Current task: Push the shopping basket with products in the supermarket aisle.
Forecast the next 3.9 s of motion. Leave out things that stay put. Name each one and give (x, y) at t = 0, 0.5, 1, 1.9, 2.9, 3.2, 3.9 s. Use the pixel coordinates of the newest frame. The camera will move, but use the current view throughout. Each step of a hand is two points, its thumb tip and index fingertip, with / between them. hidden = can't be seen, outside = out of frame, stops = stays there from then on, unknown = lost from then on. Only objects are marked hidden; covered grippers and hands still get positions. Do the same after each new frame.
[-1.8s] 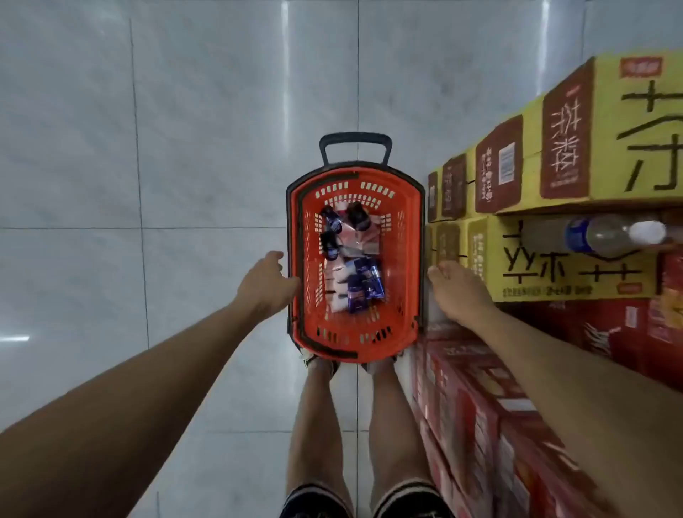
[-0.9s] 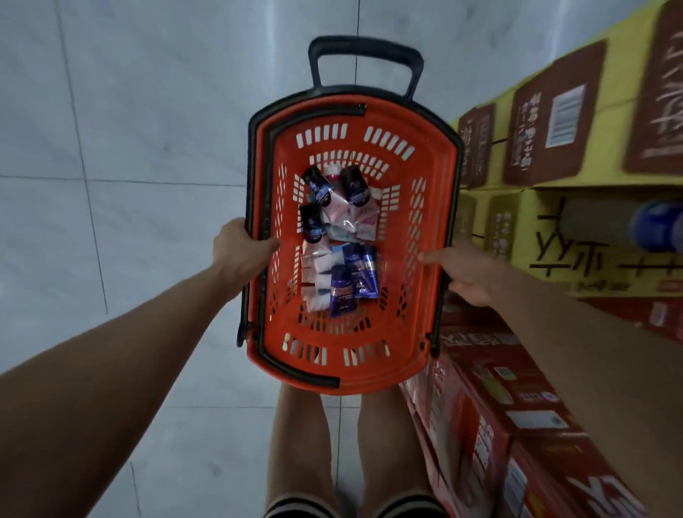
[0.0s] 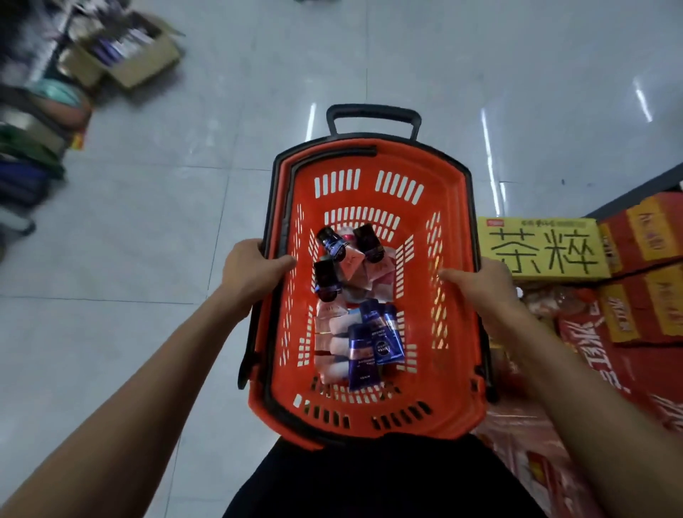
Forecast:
red shopping basket: (369, 290) (343, 292) (342, 265) (388, 110) outside outside outside
black and silver Softto tube: (372, 250) (350, 240) (344, 214) (393, 88) outside outside outside
blue Nivea tube: (382, 332) (357, 333) (353, 303) (409, 136) outside outside outside
black and silver Softto tube: (337, 249) (312, 241) (306, 213) (358, 77) outside outside outside
blue Nivea tube: (362, 358) (335, 361) (329, 329) (392, 154) outside outside outside
left hand: (298, 254)/(280, 252) (271, 250)/(246, 247) (264, 220)/(240, 220) (327, 72)/(308, 77) outside outside outside
right hand: (441, 267)/(451, 263) (420, 273)/(445, 265) (413, 241)/(440, 244) (446, 87)/(467, 94) outside outside outside

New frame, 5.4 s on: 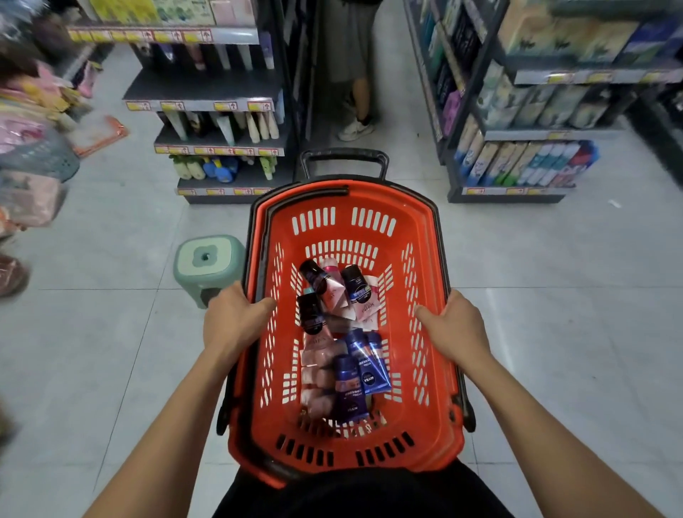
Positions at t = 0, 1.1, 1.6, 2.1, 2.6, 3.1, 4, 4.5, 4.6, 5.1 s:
red shopping basket: (347, 326) (290, 155) (288, 109) (273, 78) (206, 77) (171, 78) (178, 127) (197, 178) (198, 182) (205, 189)
black and silver Softto tube: (359, 290) (312, 168) (296, 135) (273, 114) (213, 114) (180, 115) (183, 158) (201, 195) (203, 198) (210, 205)
blue Nivea tube: (368, 362) (324, 225) (316, 180) (305, 147) (255, 138) (224, 133) (222, 162) (234, 197) (236, 200) (240, 207)
black and silver Softto tube: (320, 282) (279, 159) (268, 128) (248, 114) (188, 120) (157, 123) (170, 168) (192, 206) (195, 208) (202, 215)
blue Nivea tube: (349, 390) (310, 245) (308, 197) (306, 163) (260, 153) (232, 146) (233, 170) (244, 203) (246, 206) (249, 213)
left hand: (274, 296)/(257, 300) (239, 135)/(228, 141) (241, 98)/(229, 104) (229, 79)/(217, 85) (161, 87)/(156, 102) (127, 93)/(123, 104) (157, 145)/(159, 153) (192, 193)/(190, 201) (197, 198)/(194, 204) (206, 200)/(201, 209)
right hand: (415, 302)/(433, 302) (338, 139)/(351, 140) (324, 94)/(336, 97) (299, 63)/(308, 62) (225, 57)/(234, 53) (183, 57)/(191, 54) (180, 109)/(186, 107) (202, 159)/(206, 159) (206, 164)/(206, 161) (215, 174)/(219, 172)

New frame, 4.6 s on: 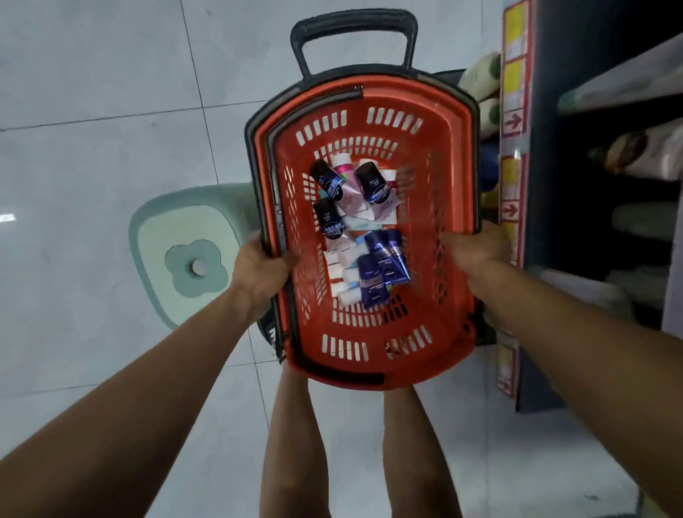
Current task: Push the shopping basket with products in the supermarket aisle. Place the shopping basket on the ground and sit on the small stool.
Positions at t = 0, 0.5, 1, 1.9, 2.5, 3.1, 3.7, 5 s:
red shopping basket: (368, 228) (381, 216) (379, 217) (377, 233) stops
blue Nivea tube: (372, 282) (375, 267) (375, 260) stops
left hand: (301, 256)/(291, 239) (325, 250)/(313, 226) (325, 244)/(318, 221) (173, 434)/(171, 320) unknown
right hand: (440, 230)/(451, 230) (433, 227)/(449, 221) (441, 222)/(455, 223) (402, 405)/(412, 352) unknown

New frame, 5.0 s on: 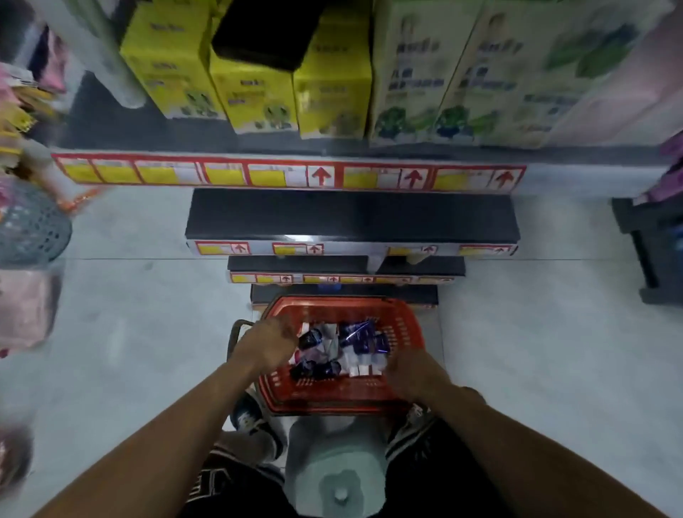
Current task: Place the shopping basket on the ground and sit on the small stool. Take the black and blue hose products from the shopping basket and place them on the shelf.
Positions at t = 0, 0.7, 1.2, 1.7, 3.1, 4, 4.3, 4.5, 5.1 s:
black and silver Softto tube: (316, 336) (316, 336) (316, 336) (316, 336) (319, 335) (307, 332) (290, 328) (274, 321) (234, 249)
blue Nivea tube: (357, 332) (357, 332) (357, 332) (357, 332) (372, 333) (353, 338) (341, 329) (331, 317) (297, 238)
left hand: (294, 336)/(294, 341) (300, 341)/(304, 340) (302, 358)/(308, 359) (305, 353)/(310, 353) (319, 342)/(307, 333) (313, 346)/(305, 346) (300, 340)/(280, 331) (288, 330)/(265, 322) (255, 261)/(219, 246)
right hand: (385, 369)/(391, 379) (358, 354)/(361, 358) (366, 373)/(372, 385) (360, 368)/(368, 375) (357, 340)/(362, 346) (343, 350)/(359, 338) (329, 344)/(345, 324) (314, 331)/(336, 310) (278, 261)/(306, 232)

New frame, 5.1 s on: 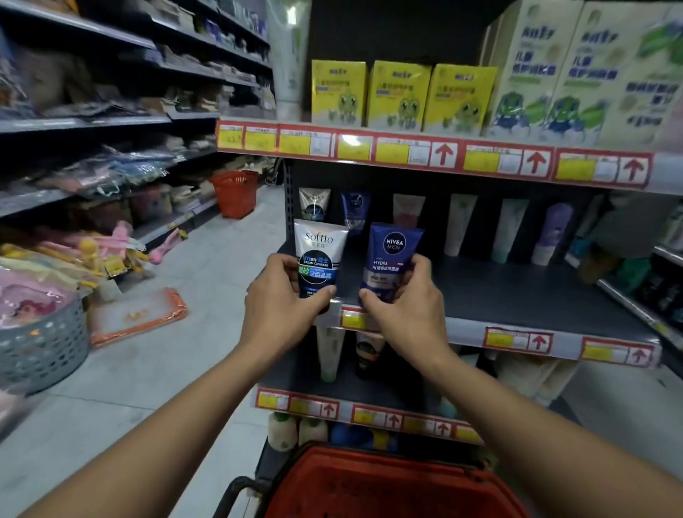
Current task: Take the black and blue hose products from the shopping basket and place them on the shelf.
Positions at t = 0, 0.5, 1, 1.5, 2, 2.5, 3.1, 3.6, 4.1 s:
black and silver Softto tube: (318, 258) (313, 245) (313, 233) (311, 214) stops
blue Nivea tube: (390, 261) (371, 253) (361, 240) (360, 220) (357, 219) (355, 217) stops
left hand: (333, 287)/(298, 263) (329, 267)/(293, 249) (323, 264)/(301, 249) (321, 241)/(301, 234) (321, 234)/(308, 234) (319, 232)/(304, 231) (318, 235)/(302, 231) (321, 253)/(303, 243) (323, 276)/(325, 274)
right hand: (360, 292)/(399, 259) (352, 279)/(381, 254) (345, 271)/(359, 264) (342, 248)/(356, 245) (343, 246)/(360, 245) (341, 245)/(356, 240) (340, 249)/(354, 242) (351, 265)/(364, 250) (387, 290)/(389, 282)

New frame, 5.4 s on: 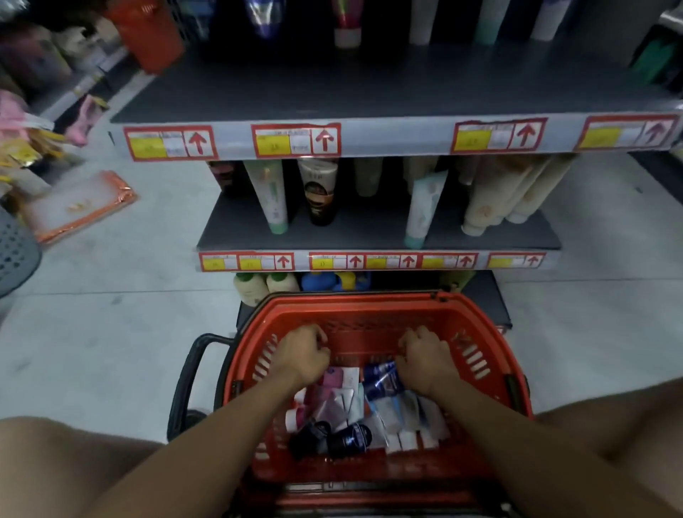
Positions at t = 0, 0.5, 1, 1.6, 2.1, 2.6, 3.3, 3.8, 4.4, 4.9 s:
black and silver Softto tube: (316, 430) (326, 411) (328, 411) (337, 381) (336, 363) (328, 337) (237, 195) outside outside outside
blue Nivea tube: (385, 387) (385, 387) (389, 379) (399, 376) (398, 362) (397, 335) (355, 188) (335, 21) (332, 32) (304, 30)
left hand: (321, 351)/(327, 344) (330, 420)/(320, 407) (321, 422)/(316, 395) (343, 397)/(335, 389) (343, 396)/(333, 370) (344, 364)/(320, 337) (293, 229)/(245, 191) (261, 74)/(196, 28) (275, 63)/(209, 38) (245, 77)/(191, 57)
right hand: (398, 357)/(402, 345) (385, 395)/(389, 393) (374, 371)/(377, 385) (376, 368)/(383, 383) (372, 379)/(385, 383) (373, 360)/(407, 362) (315, 223)/(367, 213) (289, 63)/(354, 59) (300, 77)/(361, 63) (286, 88)/(320, 90)

